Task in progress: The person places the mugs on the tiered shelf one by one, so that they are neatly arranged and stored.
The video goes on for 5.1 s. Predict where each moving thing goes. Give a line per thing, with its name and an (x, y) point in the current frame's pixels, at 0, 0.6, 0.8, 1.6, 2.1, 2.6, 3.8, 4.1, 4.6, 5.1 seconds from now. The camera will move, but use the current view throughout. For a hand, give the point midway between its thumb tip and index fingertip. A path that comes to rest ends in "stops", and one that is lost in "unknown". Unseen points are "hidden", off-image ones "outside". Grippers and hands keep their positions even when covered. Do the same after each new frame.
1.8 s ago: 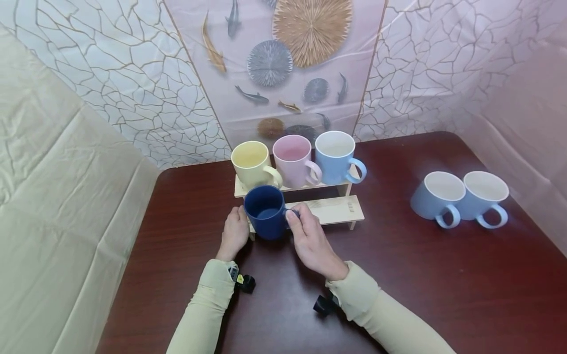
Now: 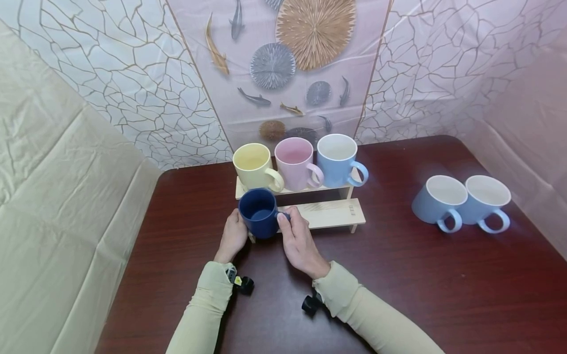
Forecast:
light blue mug with white interior: (439, 200) (439, 200) (439, 200) (439, 200) (439, 200) (440, 198) (439, 199) (438, 201) (435, 200) (425, 197)
right hand: (285, 217) (296, 214) (335, 209) (481, 221) (464, 217) (454, 216) (454, 215) (455, 215) (455, 215) (447, 213)

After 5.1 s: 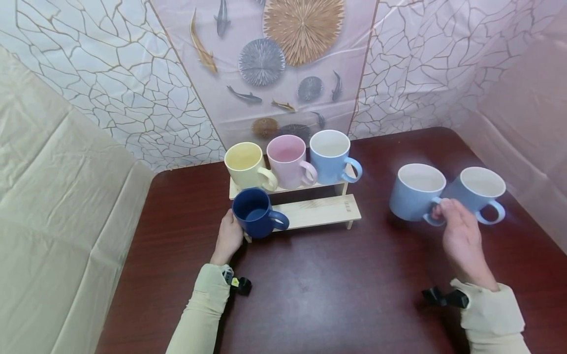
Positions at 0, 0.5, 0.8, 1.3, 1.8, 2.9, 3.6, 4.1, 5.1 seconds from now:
light blue mug with white interior: (417, 193) (398, 195) (387, 199) (368, 205) (336, 209) (304, 209) (300, 206) stops
right hand: (441, 208) (426, 209) (416, 214) (399, 221) (367, 223) (333, 217) (327, 216) stops

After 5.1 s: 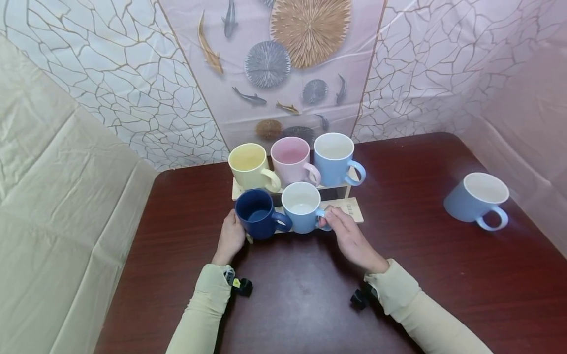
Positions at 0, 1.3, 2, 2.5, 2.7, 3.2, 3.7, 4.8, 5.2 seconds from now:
right hand: (327, 219) (511, 193) (504, 208) (496, 213) (494, 212) (501, 213) stops

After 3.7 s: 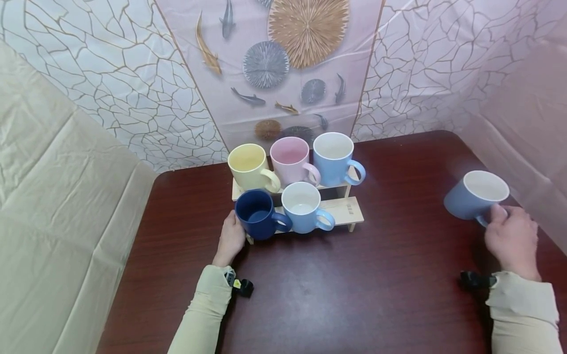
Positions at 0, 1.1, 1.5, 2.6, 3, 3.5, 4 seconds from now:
light blue mug with white interior: (477, 196) (476, 195) (475, 195) (471, 194) (468, 193) (464, 194) (448, 198)
right hand: (503, 209) (502, 207) (499, 209) (490, 207) (486, 206) (487, 207) (476, 206)

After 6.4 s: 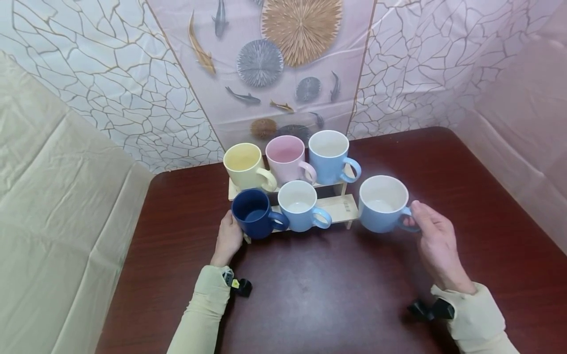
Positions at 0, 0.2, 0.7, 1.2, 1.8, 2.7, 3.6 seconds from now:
light blue mug with white interior: (383, 204) (367, 205) (355, 205) (348, 203) (341, 200) (341, 201) hidden
right hand: (413, 212) (398, 212) (385, 211) (377, 208) (370, 205) (369, 205) unknown

